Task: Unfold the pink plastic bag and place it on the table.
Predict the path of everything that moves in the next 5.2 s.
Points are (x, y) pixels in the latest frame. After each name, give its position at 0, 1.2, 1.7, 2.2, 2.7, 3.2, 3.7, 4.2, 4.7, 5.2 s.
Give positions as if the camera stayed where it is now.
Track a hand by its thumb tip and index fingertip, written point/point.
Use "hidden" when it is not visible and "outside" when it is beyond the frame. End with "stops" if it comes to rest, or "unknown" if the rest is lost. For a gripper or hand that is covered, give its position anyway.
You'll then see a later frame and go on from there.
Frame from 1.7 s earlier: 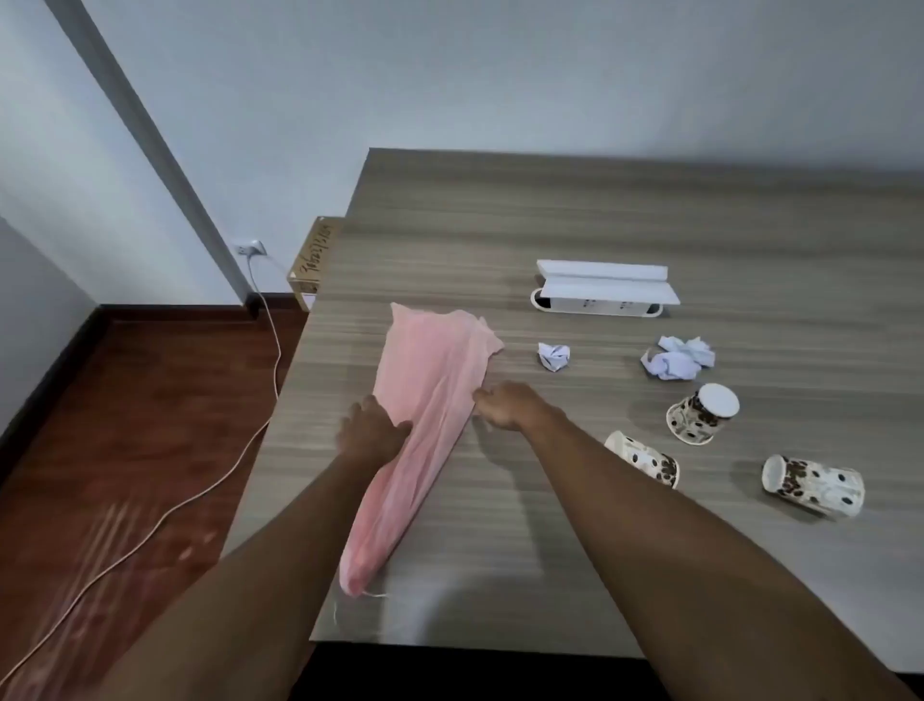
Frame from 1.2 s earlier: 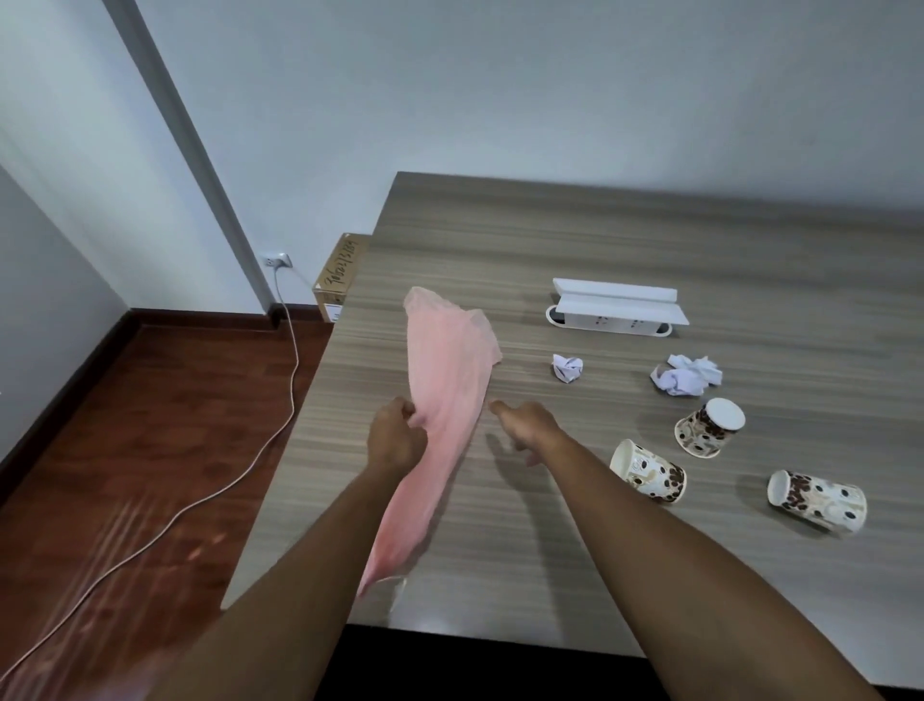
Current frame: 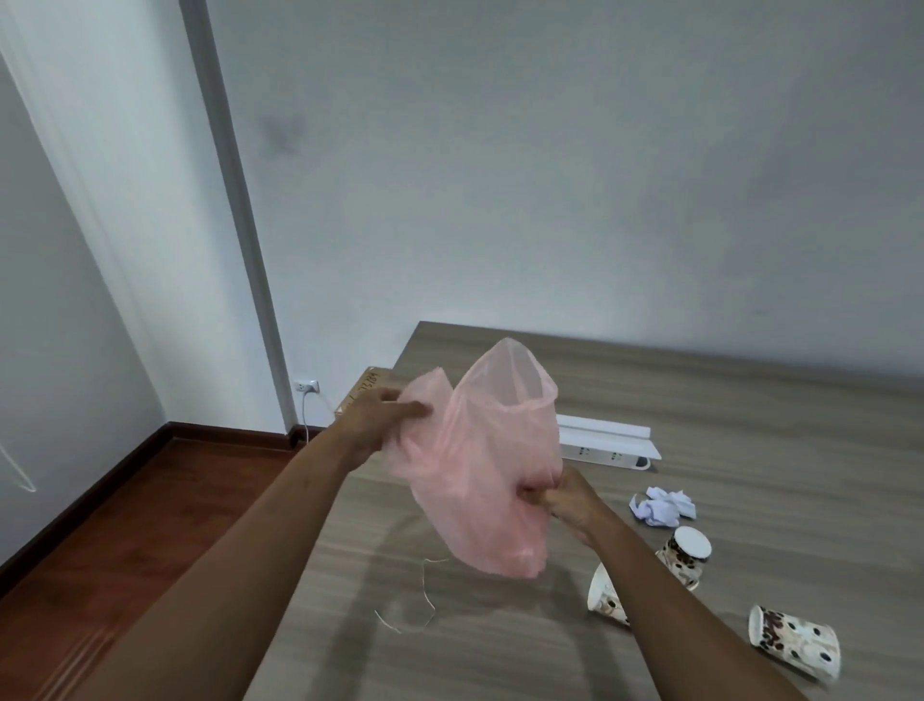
pink plastic bag: (484, 460) (494, 479) (436, 550) (441, 543) (460, 523) (478, 512) (477, 549) (464, 535) (453, 554) (454, 503)
left hand: (432, 405)/(424, 405) (488, 509)/(464, 461) (411, 457)/(412, 448) (394, 409)/(410, 428) (351, 398)/(388, 406) (381, 434)/(402, 459) (399, 546)/(389, 551) (386, 459)/(401, 468) (416, 598)/(384, 568) (349, 514)/(350, 505)
right hand: (515, 505)/(517, 486) (526, 428)/(539, 423) (570, 475)/(571, 469) (589, 468)/(569, 430) (548, 452)/(552, 447) (577, 449)/(560, 451) (568, 445)/(572, 441) (518, 581)/(520, 581) (520, 529)/(519, 524) (552, 523)/(558, 507)

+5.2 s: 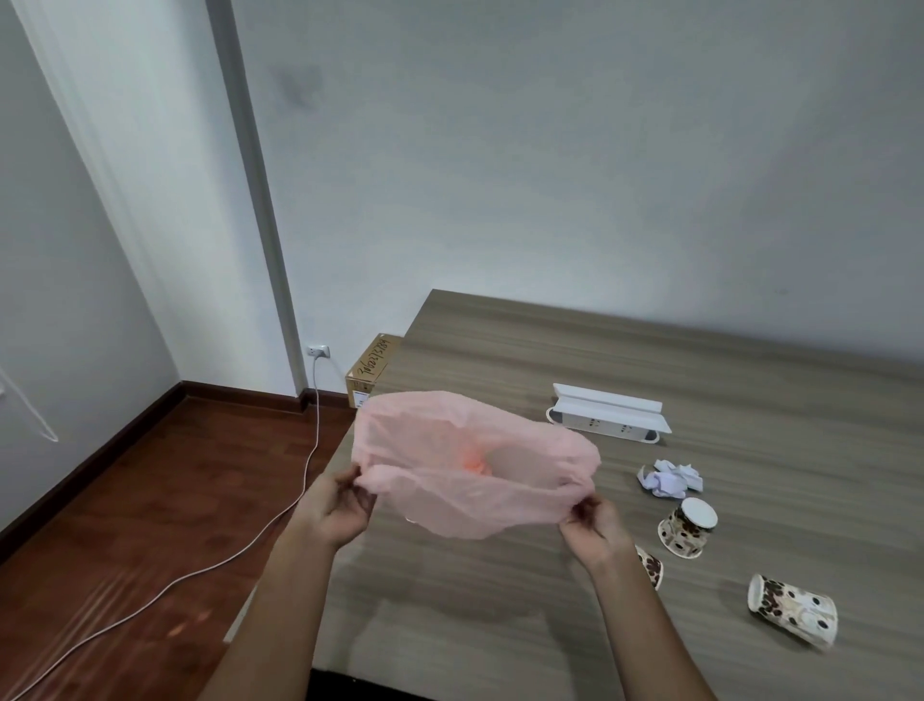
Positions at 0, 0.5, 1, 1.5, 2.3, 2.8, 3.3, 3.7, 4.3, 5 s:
pink plastic bag: (472, 463) (483, 487) (494, 532) (479, 517) (460, 498) (473, 510) (467, 492) (486, 521) (470, 490) (415, 494)
left hand: (369, 469)/(369, 460) (362, 461)/(389, 464) (456, 472)/(459, 462) (386, 414)/(389, 426) (321, 442)/(329, 440) (379, 497)/(372, 470) (307, 478)/(329, 459) (463, 500)/(459, 485) (400, 397)/(398, 397) (361, 382)/(362, 395)

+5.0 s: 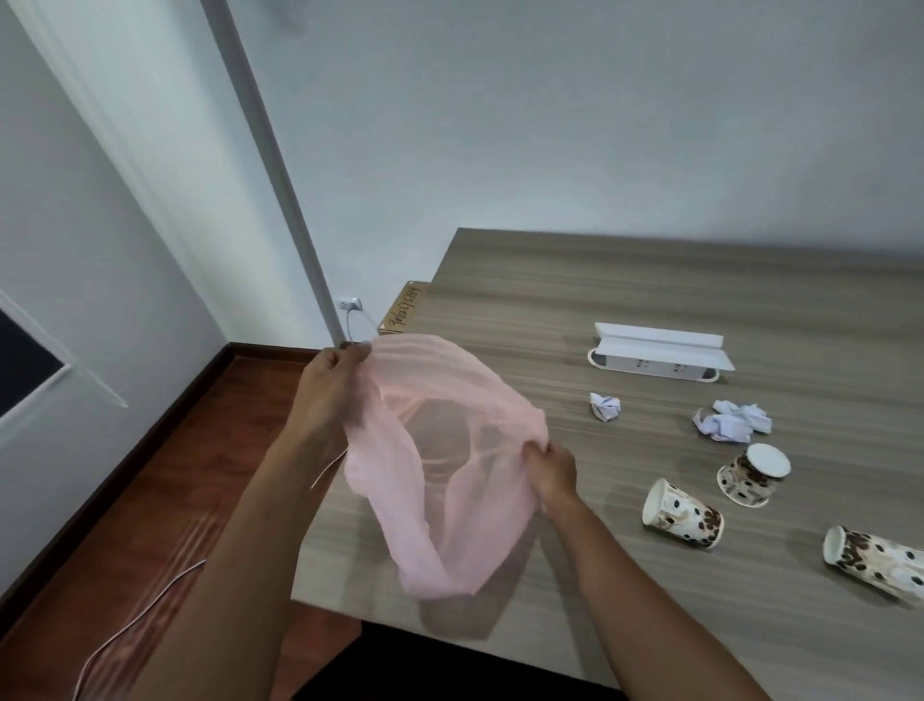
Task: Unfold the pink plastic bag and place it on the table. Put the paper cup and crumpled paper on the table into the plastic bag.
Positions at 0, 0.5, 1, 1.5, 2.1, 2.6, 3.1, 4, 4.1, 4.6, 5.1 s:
pink plastic bag: (443, 460) (516, 468) (572, 482) (604, 503) (598, 544) (575, 505) (571, 484) (645, 514) (649, 515) (658, 502) (641, 505)
patterned paper cup: (683, 515) (683, 515) (683, 515) (688, 510) (554, 497) (580, 490) stops
small crumpled paper ball: (605, 408) (605, 408) (605, 408) (605, 408) (605, 408) (605, 408) (600, 408) (604, 474) hidden hidden hidden
left hand: (369, 347)/(372, 361) (421, 391)/(396, 413) (478, 413)/(468, 427) (543, 409)/(523, 410) (538, 437)/(539, 439) (525, 403)/(526, 407) (536, 393)/(537, 398) (629, 398)/(632, 405) (623, 397)/(627, 402) (632, 387)/(632, 391) (600, 389)/(586, 386)
right hand: (527, 448)/(522, 457) (638, 414)/(640, 418) (712, 474)/(684, 453) (696, 540)/(699, 496) (578, 523)/(591, 490) (629, 437)/(633, 427) (605, 420)/(588, 402) (598, 478)/(584, 450) (635, 494)/(615, 475) (751, 469)/(768, 438) (761, 454)/(784, 436)

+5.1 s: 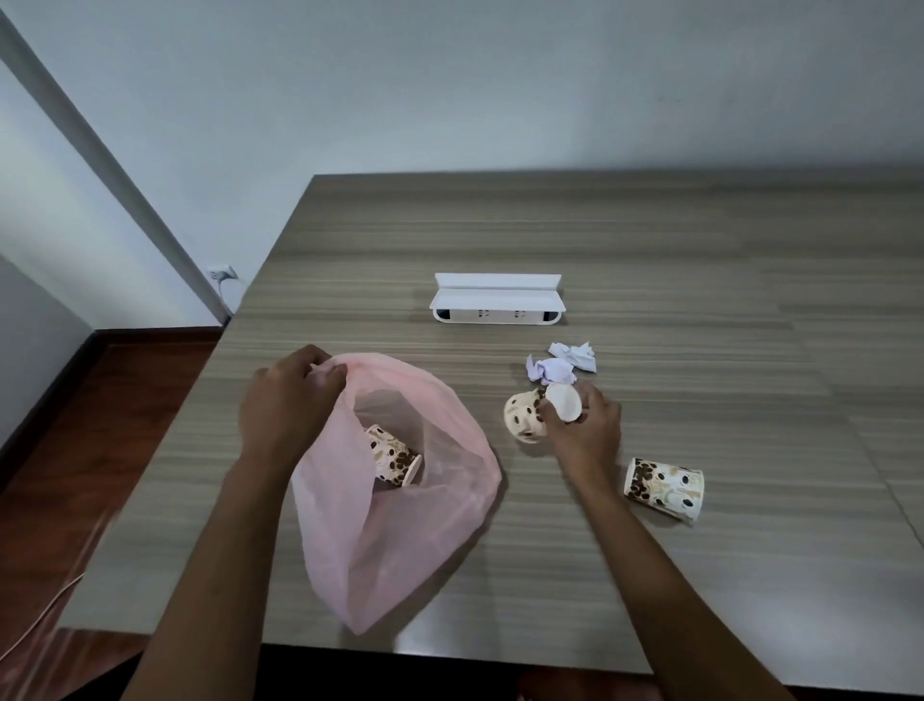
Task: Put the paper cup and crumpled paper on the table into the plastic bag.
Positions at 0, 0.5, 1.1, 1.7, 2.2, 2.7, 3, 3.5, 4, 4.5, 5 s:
pink plastic bag: (390, 484) (388, 499) (412, 472) (425, 449) (396, 456) (382, 451) (393, 451) (412, 449) (444, 429) (446, 423) (430, 434)
patterned paper cup: (541, 412) (397, 435) (428, 411) stops
crumpled white paper: (549, 370) (549, 370) (549, 370) (546, 370) (523, 410) (440, 477) (377, 438) (430, 437) stops
crumpled white paper: (575, 356) (575, 356) (575, 356) (575, 356) (575, 356) (575, 356) (575, 356) (575, 356) (570, 348) (556, 365) (512, 396)
left hand: (339, 365)/(329, 363) (359, 386)/(350, 386) (398, 345)/(394, 347) (420, 358)/(390, 343) (295, 379)/(282, 368) (346, 360)/(307, 384) (352, 348)/(315, 383) (381, 341)/(370, 363) (428, 330)/(420, 346) (433, 326)/(427, 341) (412, 329)/(400, 349)
right hand: (542, 405)/(568, 382) (405, 442)/(424, 445) (501, 410)/(503, 413) (548, 398)/(547, 373) (522, 429)/(528, 427) (455, 453)/(462, 457) (390, 423)/(393, 437) (507, 377)/(502, 401) (546, 368)/(556, 347) (565, 380)/(560, 364) (504, 419)/(521, 402)

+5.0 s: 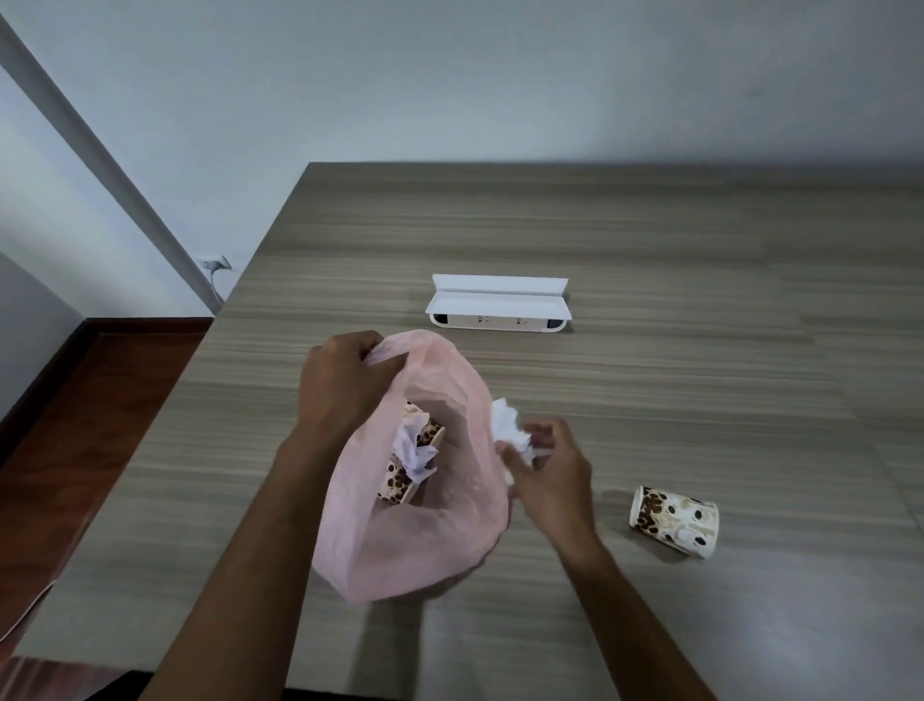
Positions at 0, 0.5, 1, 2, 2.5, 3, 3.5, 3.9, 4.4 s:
pink plastic bag: (416, 470) (393, 489) (423, 500) (389, 494) (359, 455) (396, 477) (396, 491) (394, 507) (398, 531)
patterned paper cup: (674, 520) (674, 520) (674, 520) (384, 469) (388, 513) stops
crumpled white paper: (510, 429) (369, 464) (390, 571) (390, 571) (390, 571) (390, 571) (390, 571) (390, 571) hidden
left hand: (398, 351)/(385, 371) (352, 374)/(337, 401) (415, 395)/(402, 415) (341, 381)/(332, 411) (182, 357)/(195, 385) (249, 420)/(240, 439) (253, 388)/(256, 414) (272, 411)/(255, 412) (206, 468)/(225, 458)
right hand: (500, 449)/(520, 430) (369, 464)/(374, 428) (579, 515)/(581, 487) (383, 468)/(399, 447) (517, 435)/(512, 449) (535, 389)/(544, 419) (507, 427)/(521, 416) (494, 461)/(550, 398) (392, 563)/(481, 498)

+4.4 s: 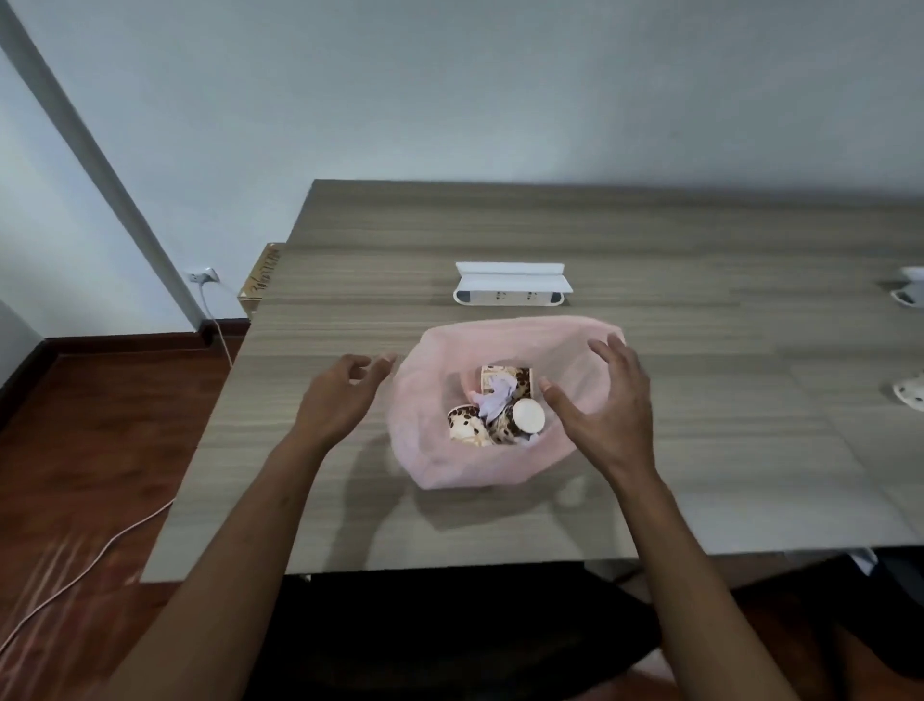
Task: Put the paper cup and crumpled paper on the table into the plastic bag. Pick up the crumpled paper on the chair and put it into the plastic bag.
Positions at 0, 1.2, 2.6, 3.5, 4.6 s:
pink plastic bag: (498, 402) (498, 402) (498, 402) (498, 402) (526, 426)
black office chair: (448, 632) (456, 632) outside outside outside
long crumpled white paper: hidden (398, 613) (398, 613) outside outside
left hand: (388, 352)/(374, 363) outside outside (432, 385)/(425, 405) (480, 376)/(497, 358)
right hand: (545, 386)/(589, 347) (473, 685)/outside outside outside outside

